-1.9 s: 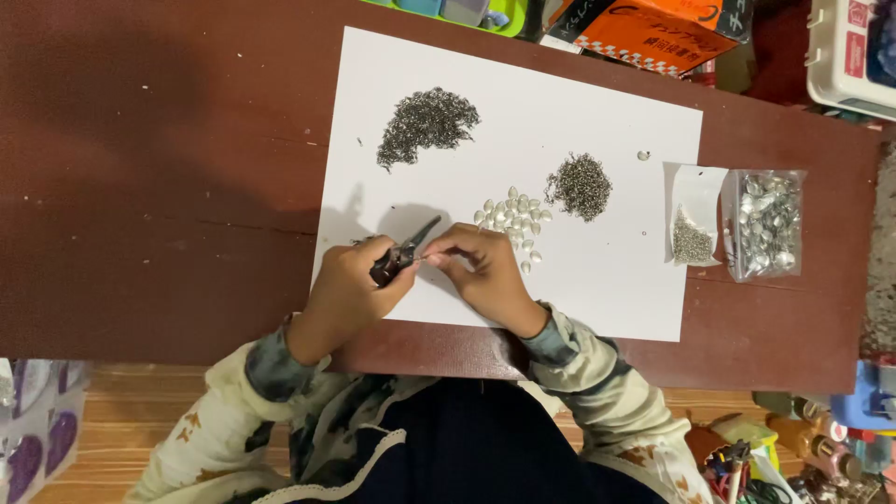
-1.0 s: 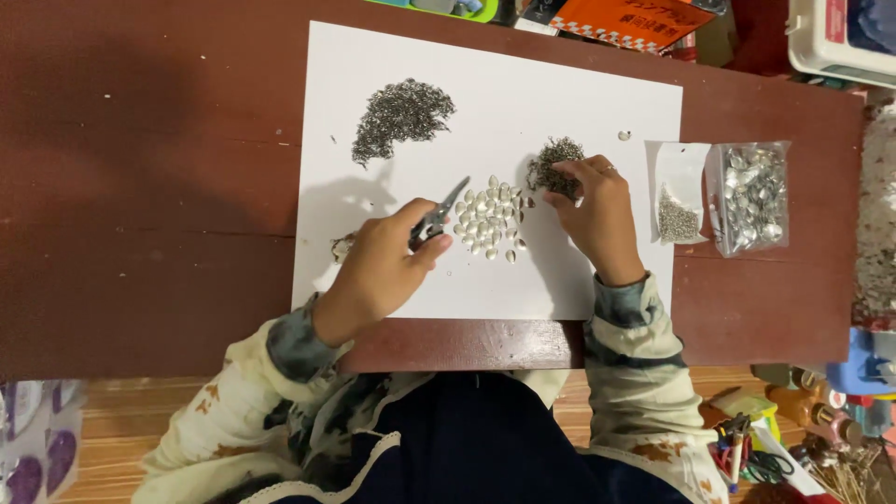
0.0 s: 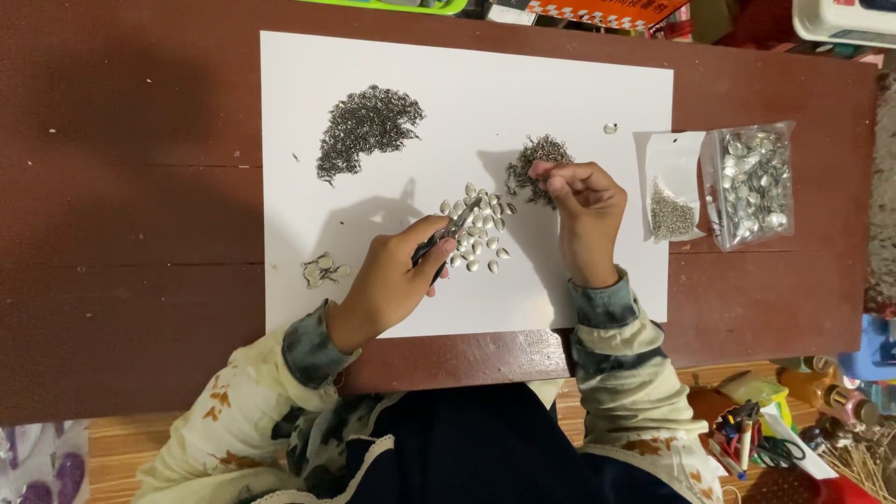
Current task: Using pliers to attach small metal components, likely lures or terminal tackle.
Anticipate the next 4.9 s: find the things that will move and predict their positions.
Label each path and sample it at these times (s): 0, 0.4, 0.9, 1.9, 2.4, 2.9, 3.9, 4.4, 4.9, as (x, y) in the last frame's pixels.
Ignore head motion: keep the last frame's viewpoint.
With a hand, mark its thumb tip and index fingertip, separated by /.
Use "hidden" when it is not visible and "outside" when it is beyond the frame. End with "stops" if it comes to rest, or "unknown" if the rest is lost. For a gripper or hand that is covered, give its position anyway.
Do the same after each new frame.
black-handled pliers: (451, 230) (467, 249) (472, 254) (475, 254) (477, 256) (475, 255) (473, 260) (470, 265) (447, 231)
small dark metal swivel: (540, 176) (503, 220) (501, 231) (503, 235) (505, 234) (503, 237) (502, 238) (496, 242) (470, 201)
left hand: (448, 243)/(458, 236) (457, 262)/(471, 249) (462, 268)/(474, 248) (461, 273)/(478, 246) (462, 273)/(479, 246) (461, 274)/(478, 249) (462, 274)/(475, 268) (462, 273)/(464, 287) (436, 243)/(443, 260)
right hand: (548, 173)/(552, 173) (510, 214)/(516, 211) (499, 232)/(504, 229) (497, 239)/(503, 234) (498, 238)/(507, 231) (495, 242)/(506, 235) (496, 243)/(511, 238) (492, 245)/(506, 242) (498, 277)/(498, 240)

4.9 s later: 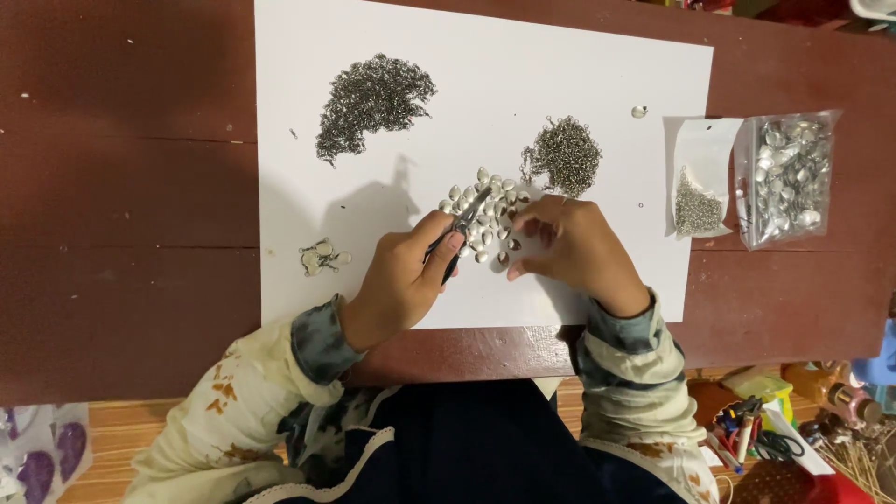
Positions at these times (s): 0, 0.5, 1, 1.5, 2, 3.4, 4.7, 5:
right hand: (514, 270)/(517, 229) (503, 230)/(504, 210) (490, 232)/(492, 222) (502, 231)/(507, 223) (499, 235)/(506, 227) (503, 229)/(504, 223) (488, 220)/(485, 222) (490, 214)/(487, 217)

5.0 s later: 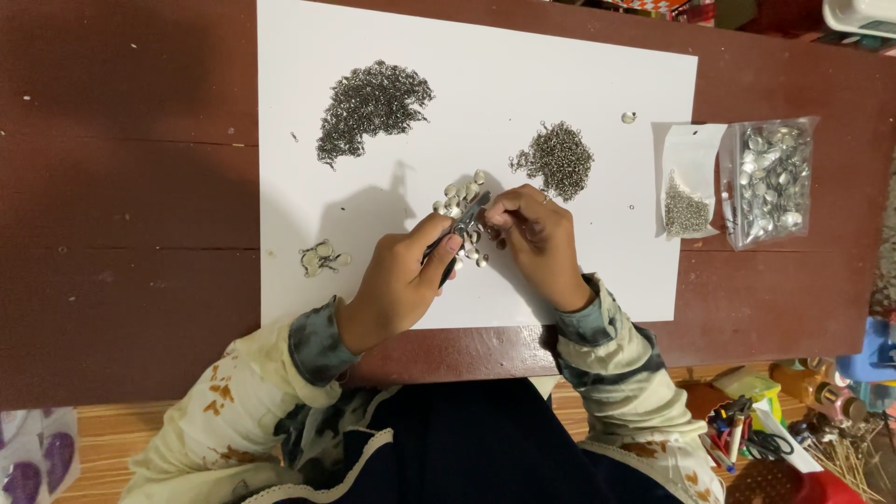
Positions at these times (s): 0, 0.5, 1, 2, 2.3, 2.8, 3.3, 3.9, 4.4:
black-handled pliers: (463, 223) (477, 246) (484, 271) (489, 290) (489, 291) (480, 278) (475, 267) (477, 260) (464, 256)
small dark metal swivel: (489, 193) (507, 220) (520, 248) (529, 266) (530, 269) (524, 254) (518, 246) (520, 254) (506, 240)
silver teardrop spinner blade: (486, 220) (517, 228) (530, 258) (538, 274) (537, 275) (532, 248) (522, 244) (522, 249) (511, 236)
left hand: (451, 238)/(457, 252) (465, 259)/(469, 274) (473, 277)/(475, 296) (481, 293)/(481, 319) (481, 297)/(491, 316) (471, 284)/(476, 303) (462, 273)/(471, 282) (442, 263)/(465, 248) (441, 266)/(454, 249)
right hand: (489, 213)/(487, 217) (518, 223)/(522, 232) (534, 244)/(534, 264) (545, 253)/(543, 282) (546, 253)/(541, 283) (535, 244)/(531, 249) (514, 244)/(518, 238) (519, 246)/(522, 238) (502, 239)/(507, 235)

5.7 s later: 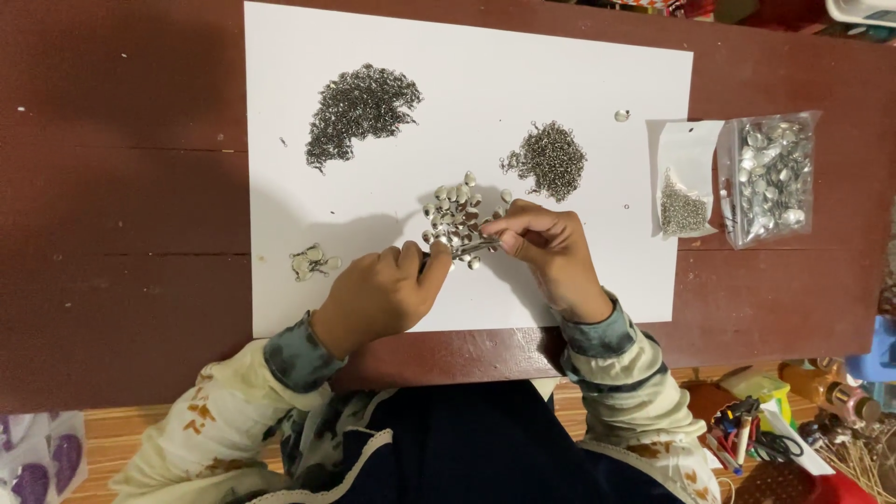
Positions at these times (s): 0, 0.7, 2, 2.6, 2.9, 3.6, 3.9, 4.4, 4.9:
black-handled pliers: (456, 251) (455, 256) (346, 274) (313, 267) (302, 256) (421, 264) (475, 244) (462, 232) (470, 243)
small dark metal swivel: (497, 241) (493, 238) (358, 277) (320, 272) hidden hidden hidden hidden hidden
silver teardrop spinner blade: (498, 235) (498, 233) (355, 281) (316, 277) (326, 274) stops
small dark metal swivel: hidden hidden hidden hidden hidden hidden (553, 159) (566, 156) (534, 197)
left hand: (418, 255)/(434, 248) (440, 264)/(440, 261) (353, 286)/(340, 288) (322, 280)/(299, 297) (304, 268)/(301, 257) (428, 283)/(422, 279) (479, 257)/(469, 263) (462, 247)/(466, 246) (458, 259)/(469, 256)
right hand: (495, 237)/(487, 235) (497, 228)/(488, 234) (365, 274)/(358, 272) (324, 268)/(312, 269) (365, 245)/(354, 239) (546, 154)/(546, 151) (556, 158)/(555, 158) (569, 159)/(565, 155) (535, 188)/(543, 187)

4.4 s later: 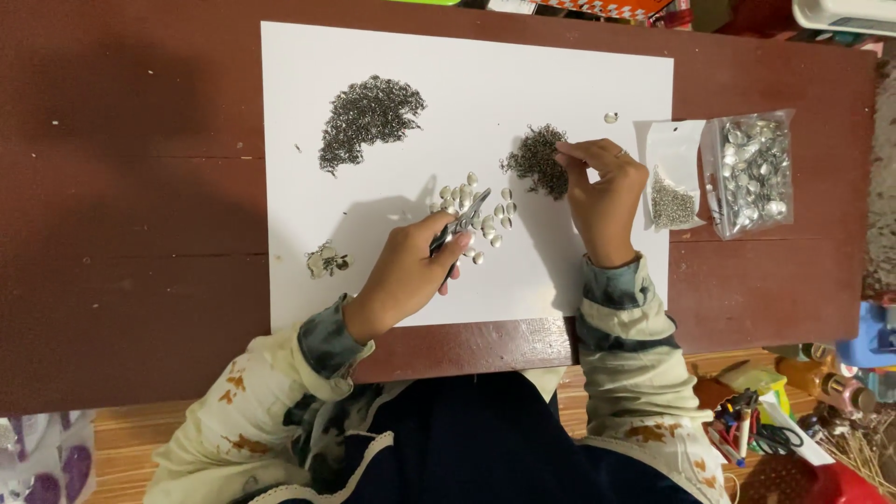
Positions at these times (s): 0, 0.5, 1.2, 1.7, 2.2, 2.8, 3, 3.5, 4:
black-handled pliers: (461, 224) (469, 232) (477, 253) (477, 261) stops
small dark metal swivel: (557, 150) (528, 187) (509, 229) (513, 238) stops
left hand: (461, 237)/(466, 238) (459, 247)/(469, 245) (468, 270)/(476, 255) (468, 273)/(481, 262) stops
right hand: (560, 153)/(556, 149) (529, 178)/(536, 177) (511, 227)/(515, 223) (510, 243)/(520, 238) (506, 246)/(518, 241) stops

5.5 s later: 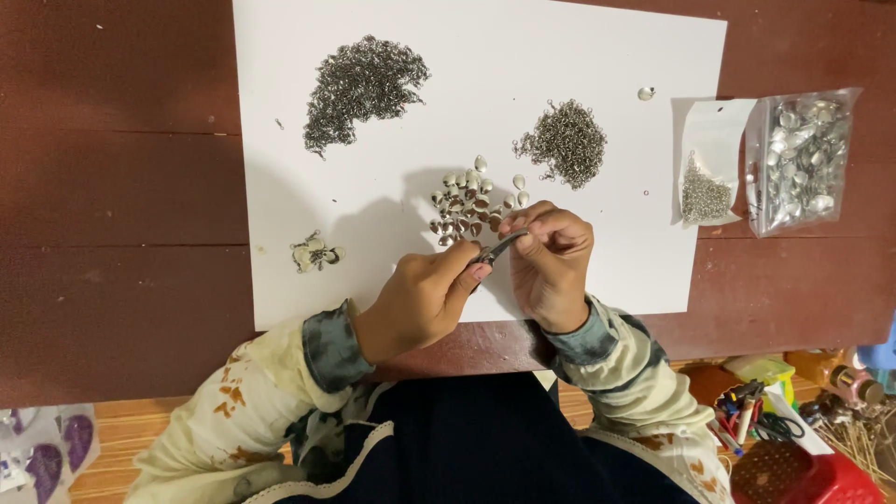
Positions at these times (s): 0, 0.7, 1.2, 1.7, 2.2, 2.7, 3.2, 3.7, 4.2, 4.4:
black-handled pliers: (487, 256) (485, 255) (484, 256) (476, 232) (475, 232) (471, 229) (476, 231) (476, 232) (476, 236) (484, 251)
small dark metal swivel: (526, 232) (523, 232) (522, 228) (508, 198) (510, 198) (505, 196) (508, 198) (509, 198) (510, 201) (521, 219)
silver teardrop spinner blade: hidden hidden hidden hidden hidden hidden hidden (504, 208) (542, 218) (538, 242)
left hand: (478, 268)/(483, 269) (478, 265)/(483, 267) (475, 264)/(476, 278) (465, 244)/(465, 262) (464, 241)/(465, 259) (463, 242)/(466, 258) (464, 243)/(467, 262) (464, 243)/(465, 261) (467, 245)/(466, 266) (474, 256)/(467, 282)
right hand: (518, 234)/(531, 231) (512, 231)/(516, 226) (517, 226)/(519, 224) (514, 231)/(521, 206) (502, 223)/(508, 207) (492, 222)/(486, 203) (482, 213)/(481, 205) (497, 208)/(497, 198) (540, 211)/(550, 218) (534, 234)/(547, 253)

